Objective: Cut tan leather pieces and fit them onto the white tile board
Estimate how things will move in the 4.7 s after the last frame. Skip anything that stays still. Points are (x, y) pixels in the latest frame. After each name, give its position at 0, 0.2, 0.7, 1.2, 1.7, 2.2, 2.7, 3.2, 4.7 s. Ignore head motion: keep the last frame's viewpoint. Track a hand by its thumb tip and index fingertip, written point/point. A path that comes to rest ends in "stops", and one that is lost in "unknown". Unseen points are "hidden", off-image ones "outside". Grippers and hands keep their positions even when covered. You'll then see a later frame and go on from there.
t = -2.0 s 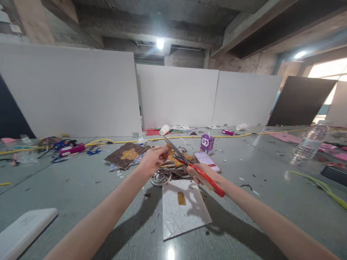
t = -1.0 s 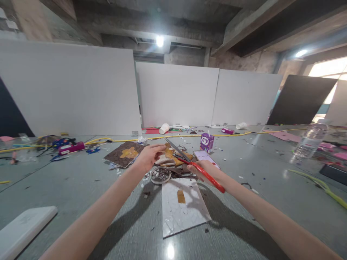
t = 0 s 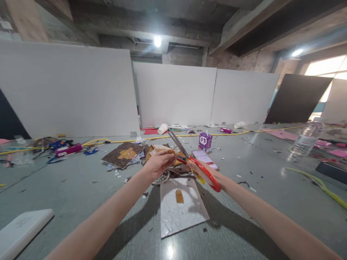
small tan leather piece: (175, 155) (175, 155) (170, 151) (169, 150) (169, 151) (169, 150) (168, 149) (166, 149) (169, 151)
left hand: (176, 156)/(175, 152) (175, 155)/(174, 151) (169, 149)/(168, 148) (168, 148)/(168, 148) (170, 148)/(170, 149) (171, 148)/(171, 150) (170, 148)/(167, 148) (168, 147)/(166, 148) (173, 150)/(171, 152)
right hand: (188, 160)/(189, 172) (187, 162)/(190, 173) (185, 166)/(192, 180) (185, 165)/(193, 180) (185, 166)/(191, 181) (184, 165)/(193, 181) (186, 166)/(196, 180) (185, 166)/(197, 181) (187, 166)/(194, 179)

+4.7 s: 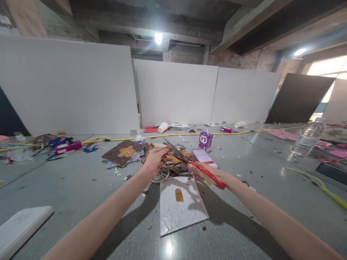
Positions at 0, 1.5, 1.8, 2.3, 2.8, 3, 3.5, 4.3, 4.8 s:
scissors with red and yellow handles: (194, 165) (195, 159) (198, 160) (201, 176) stops
small tan leather piece: (169, 149) (172, 152) (174, 156) (178, 189) (176, 186) (178, 192) (181, 204) (184, 204) (182, 202)
left hand: (173, 149)/(171, 151) (174, 152)/(172, 152) (176, 157)/(174, 155) (178, 188)/(178, 187) (175, 188)/(176, 186) (176, 189)/(180, 191) (180, 200)/(193, 200) (181, 223)/(189, 215) (180, 220)/(186, 209)
right hand: (187, 165)/(194, 178) (188, 159)/(191, 169) (190, 159)/(196, 170) (195, 178)/(204, 174) (195, 180)/(203, 177) stops

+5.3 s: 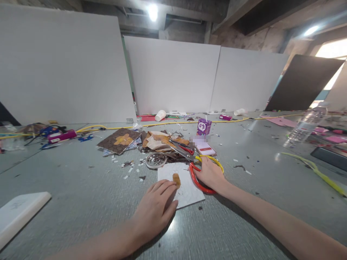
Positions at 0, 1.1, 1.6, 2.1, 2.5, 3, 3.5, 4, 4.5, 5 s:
scissors with red and yellow handles: (195, 163) (194, 159) (199, 137) (196, 142) (195, 146) (194, 147) (193, 148) (195, 148) (195, 148) (198, 141)
small tan leather piece: (177, 183) (171, 170) (172, 133) (170, 133) (169, 132) (166, 131) (166, 133) (165, 132) (164, 134) (178, 146)
left hand: (176, 201)/(179, 188) (170, 174)/(172, 173) (173, 136)/(172, 133) (173, 133)/(172, 134) (170, 129)/(170, 130) (169, 131)/(169, 133) (168, 132)/(168, 133) (167, 131)/(167, 132) (166, 134)/(167, 135) (177, 155)/(176, 147)
right hand: (193, 165)/(201, 163) (193, 159)/(198, 159) (193, 131)/(188, 146) unknown

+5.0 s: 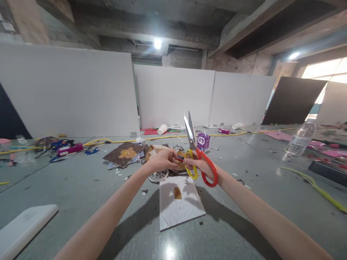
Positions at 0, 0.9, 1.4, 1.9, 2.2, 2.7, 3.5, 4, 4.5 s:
scissors with red and yellow handles: (197, 155) (197, 157) (195, 158) (197, 156) (198, 155) (190, 163) stops
small tan leather piece: (180, 160) (180, 159) (181, 162) (183, 158) (177, 150) (169, 143) stops
left hand: (179, 168)/(178, 161) (180, 162)/(181, 162) (182, 164)/(182, 166) (184, 159)/(184, 162) (178, 150)/(178, 151) (170, 141)/(170, 143) stops
right hand: (184, 159)/(187, 164) (182, 161)/(187, 161) (180, 162)/(186, 163) (183, 157)/(188, 158) (187, 153)/(187, 160) (182, 164)/(181, 172) (184, 162)/(183, 173) (184, 161)/(186, 173) (184, 161)/(188, 173)

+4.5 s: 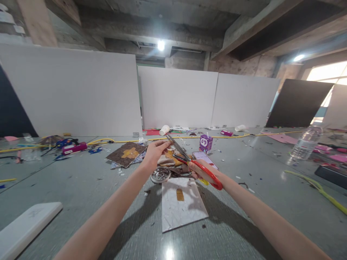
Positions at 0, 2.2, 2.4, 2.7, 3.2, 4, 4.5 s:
scissors with red and yellow handles: (195, 164) (197, 165) (195, 162) (181, 159) (177, 166) stops
small tan leather piece: (170, 144) (181, 162) (172, 176) (168, 179) (169, 182) (178, 190) (182, 191)
left hand: (172, 142)/(173, 143) (180, 166)/(179, 165) (170, 175)/(170, 176) (166, 182)/(166, 183) (168, 182)/(168, 184) (173, 187)/(173, 186) (163, 195)/(171, 199)
right hand: (188, 162)/(191, 174) (187, 162)/(194, 175) (187, 157)/(194, 163) (178, 154)/(181, 154) (174, 167)/(175, 158) (181, 188)/(181, 190) (184, 186)/(187, 192)

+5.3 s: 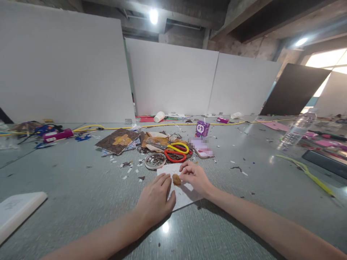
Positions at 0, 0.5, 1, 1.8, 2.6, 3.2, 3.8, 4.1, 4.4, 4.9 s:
scissors with red and yellow handles: (173, 151) (173, 151) (173, 151) (173, 151) (172, 150) (189, 141) (190, 146) stops
small tan leather piece: (177, 180) (177, 182) (177, 183) (171, 179) (162, 170) (162, 142) (164, 127) (163, 128) stops
left hand: (172, 191)/(175, 180) (172, 191)/(178, 185) (173, 193)/(176, 194) (169, 176)/(173, 177) (164, 170)/(161, 167) (165, 142)/(163, 141) (165, 126)/(163, 126) (165, 126)/(164, 127) (165, 126)/(164, 126) (166, 128)/(166, 129)
right hand: (181, 176)/(182, 180) (184, 182)/(184, 186) (184, 182)/(186, 186) (180, 171)/(177, 172) (173, 155)/(172, 149) (182, 140)/(184, 150) (184, 147)/(181, 155) (184, 148)/(184, 158) stops

